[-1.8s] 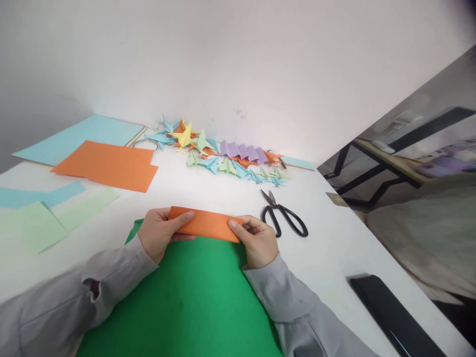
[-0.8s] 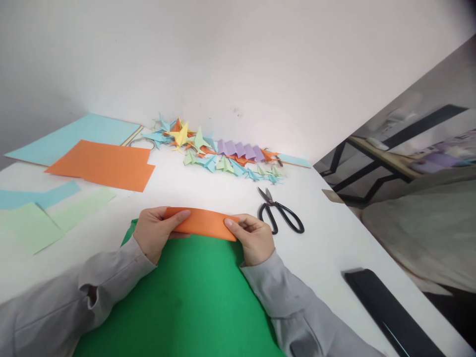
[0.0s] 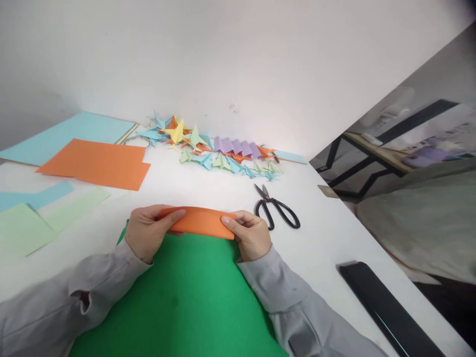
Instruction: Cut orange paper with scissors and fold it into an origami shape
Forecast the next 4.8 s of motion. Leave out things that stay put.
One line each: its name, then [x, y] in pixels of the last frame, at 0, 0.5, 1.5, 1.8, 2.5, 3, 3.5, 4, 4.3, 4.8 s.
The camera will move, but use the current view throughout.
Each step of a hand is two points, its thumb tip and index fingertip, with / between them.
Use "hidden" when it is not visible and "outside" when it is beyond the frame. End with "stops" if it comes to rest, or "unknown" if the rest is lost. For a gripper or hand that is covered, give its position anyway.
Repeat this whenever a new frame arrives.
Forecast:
folded orange paper: [199, 221] [198, 224] [217, 303] [218, 293] [221, 280] [222, 279] [231, 270] [224, 277] [223, 277] [227, 279]
left hand: [186, 211]/[185, 211] [188, 214]/[186, 213] [208, 268]/[208, 274] [209, 260]/[205, 265] [210, 252]/[196, 261] [208, 243]/[180, 258] [193, 217]/[171, 240] [210, 244]/[192, 264] [211, 249]/[195, 265] [216, 257]/[193, 283]
right hand: [222, 217]/[226, 219] [231, 214]/[227, 217] [196, 279]/[232, 283] [201, 274]/[232, 282] [205, 260]/[232, 276] [208, 256]/[227, 275] [215, 245]/[231, 269] [208, 251]/[227, 271] [209, 253]/[233, 271] [209, 251]/[219, 276]

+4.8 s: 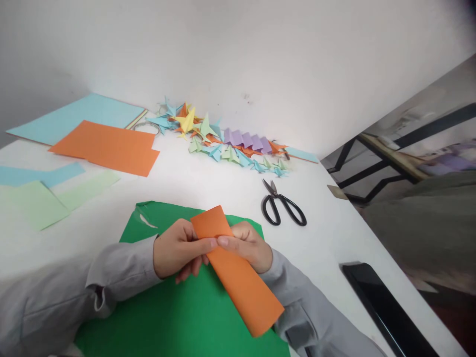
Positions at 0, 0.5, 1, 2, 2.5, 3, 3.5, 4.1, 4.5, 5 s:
folded orange paper: [234, 266] [225, 258] [225, 257] [220, 243] [219, 243] [218, 239] [192, 194] stops
left hand: [225, 244]/[201, 267] [226, 243]/[208, 268] [227, 242]/[206, 273] [220, 244]/[205, 260] [224, 250]/[200, 263] [223, 238]/[199, 260] [198, 199]/[182, 223] stops
right hand: [218, 237]/[226, 262] [219, 229]/[217, 259] [219, 228]/[217, 257] [220, 217]/[214, 240] [219, 219]/[217, 242] [231, 214]/[229, 249] [216, 220]/[216, 229] [216, 217]/[216, 226] stops

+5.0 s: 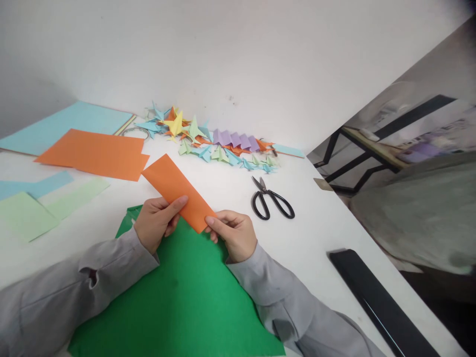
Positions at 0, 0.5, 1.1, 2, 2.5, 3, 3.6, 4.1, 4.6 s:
folded orange paper: [181, 193] [201, 223] [204, 230] [204, 226] [204, 216] [204, 215] [204, 217] [208, 206] [203, 213]
left hand: [186, 196]/[172, 223] [204, 223]/[181, 244] [207, 229]/[179, 250] [208, 227]/[202, 242] [217, 243]/[204, 250] [216, 241]/[202, 248] [215, 238]/[204, 249] [199, 220]/[186, 196] [193, 228]/[206, 228]
right hand: [205, 217]/[207, 224] [209, 218]/[204, 241] [204, 232]/[195, 245] [205, 225]/[199, 239] [205, 216]/[206, 236] [205, 216]/[202, 232] [203, 217]/[200, 232] [209, 211]/[223, 236] [224, 202]/[224, 235]

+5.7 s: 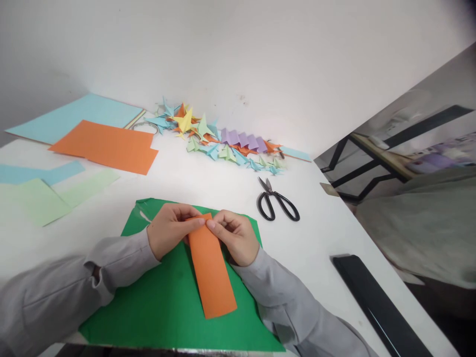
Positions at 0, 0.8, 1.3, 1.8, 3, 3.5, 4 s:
folded orange paper: [210, 263] [213, 266] [219, 266] [212, 254] [212, 256] [216, 250] [214, 245]
left hand: [208, 220]/[205, 224] [213, 225]/[203, 226] [215, 225]/[191, 225] [212, 214]/[196, 227] [217, 234]/[206, 250] [215, 228]/[191, 247] [206, 201]/[187, 236]
right hand: [207, 220]/[215, 233] [206, 222]/[221, 238] [211, 221]/[224, 236] [215, 215]/[221, 232] [214, 214]/[223, 233] [220, 210]/[216, 233] [213, 216]/[209, 240]

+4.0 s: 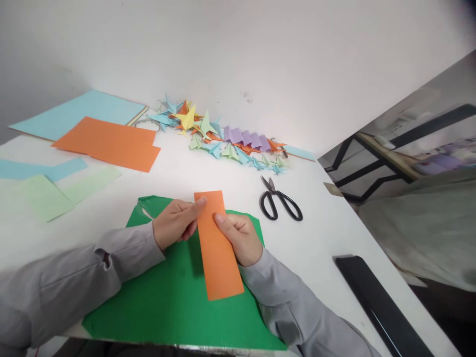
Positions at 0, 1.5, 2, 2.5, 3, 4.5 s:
folded orange paper: [217, 243] [215, 223] [206, 202] [204, 205] [203, 208] [202, 208]
left hand: [209, 199]/[190, 234] [211, 218]/[197, 229] [195, 207]/[202, 197] [198, 209]/[203, 196] [197, 211]/[204, 196] [196, 215]/[199, 207]
right hand: [216, 214]/[211, 238] [224, 196]/[229, 213] [213, 184]/[219, 194] [203, 192]/[200, 184] [204, 185]/[204, 177] [201, 185]/[200, 178]

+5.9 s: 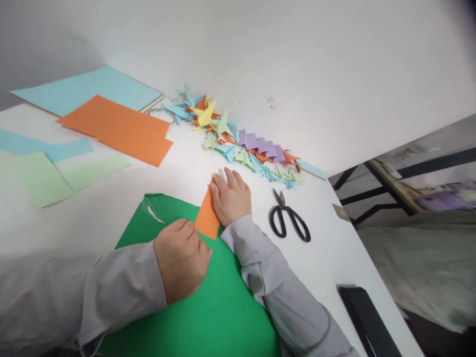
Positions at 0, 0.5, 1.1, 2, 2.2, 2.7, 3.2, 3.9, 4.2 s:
left hand: [212, 249]/[199, 249] [207, 252]/[201, 252] [203, 255]/[196, 259] [205, 215]/[208, 200] [205, 216]/[209, 199] [211, 239]/[200, 244] [214, 249]/[199, 236] [210, 243]/[205, 231] [198, 223]/[192, 222]
right hand: [214, 186]/[214, 176] [200, 209]/[201, 200] [210, 186]/[212, 181] [209, 186]/[211, 180] [210, 189]/[209, 183] [211, 182]/[212, 177] [222, 181]/[218, 175] [212, 201]/[212, 190] [207, 224]/[213, 200]

